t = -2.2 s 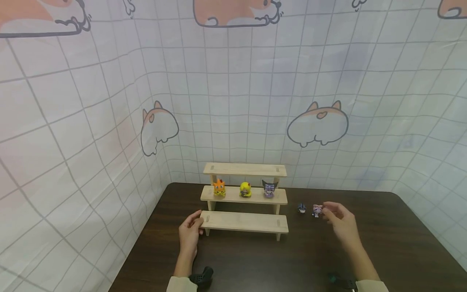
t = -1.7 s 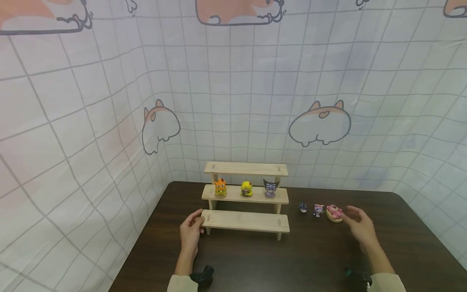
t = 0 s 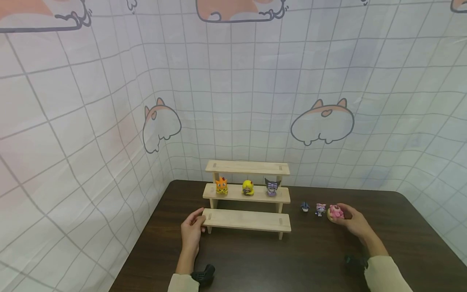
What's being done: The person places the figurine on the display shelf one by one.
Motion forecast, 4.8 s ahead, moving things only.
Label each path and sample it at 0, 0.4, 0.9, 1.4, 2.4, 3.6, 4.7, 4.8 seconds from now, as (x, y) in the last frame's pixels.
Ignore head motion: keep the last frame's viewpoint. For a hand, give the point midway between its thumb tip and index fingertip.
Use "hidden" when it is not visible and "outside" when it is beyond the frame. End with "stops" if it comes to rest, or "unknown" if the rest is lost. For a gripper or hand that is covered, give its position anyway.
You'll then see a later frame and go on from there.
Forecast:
pink bear figurine: (336, 213) (337, 214) (339, 217) (338, 218) (311, 222) (242, 222) (222, 216) (222, 216)
right hand: (330, 209) (332, 210) (334, 213) (332, 212) (306, 217) (238, 217) (221, 211) (220, 210)

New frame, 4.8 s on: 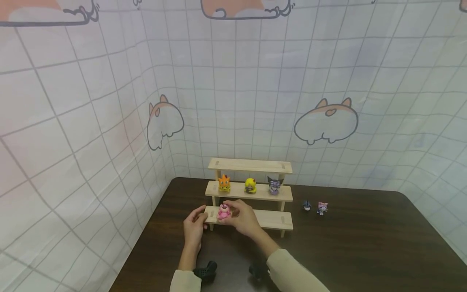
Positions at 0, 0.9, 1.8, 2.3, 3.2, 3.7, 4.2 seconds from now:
right hand: (222, 208) (220, 207) (226, 206) (244, 217) (308, 213) (324, 212) (324, 208)

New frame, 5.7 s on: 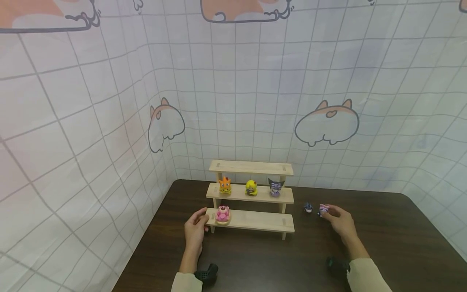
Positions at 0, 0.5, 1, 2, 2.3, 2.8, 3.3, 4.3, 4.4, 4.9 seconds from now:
pink and purple cat figurine: (323, 211) (324, 212) (322, 216) (305, 214) (296, 212) (280, 212) (265, 213) (248, 215) stops
right hand: (320, 206) (321, 207) (319, 211) (301, 209) (292, 207) (276, 207) (262, 208) (246, 210) stops

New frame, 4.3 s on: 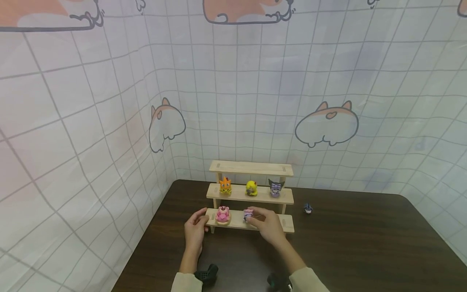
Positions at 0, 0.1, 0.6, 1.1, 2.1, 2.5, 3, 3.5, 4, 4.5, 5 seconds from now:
right hand: (246, 210) (246, 210) (245, 211) (246, 210) (247, 211) (255, 215) (285, 215) (309, 208) (307, 206) (305, 204) (303, 204)

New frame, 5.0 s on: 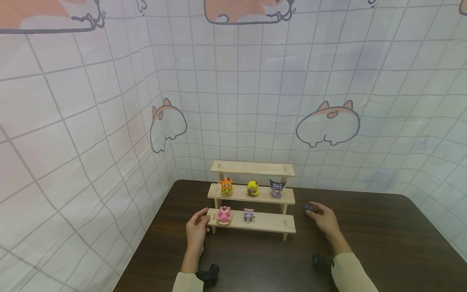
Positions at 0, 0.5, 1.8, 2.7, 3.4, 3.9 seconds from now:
small dark blue figurine: (309, 208) (308, 209) (305, 210) (281, 212) (275, 218) (274, 219)
right hand: (305, 204) (304, 205) (303, 205) (279, 208) (272, 215) (271, 215)

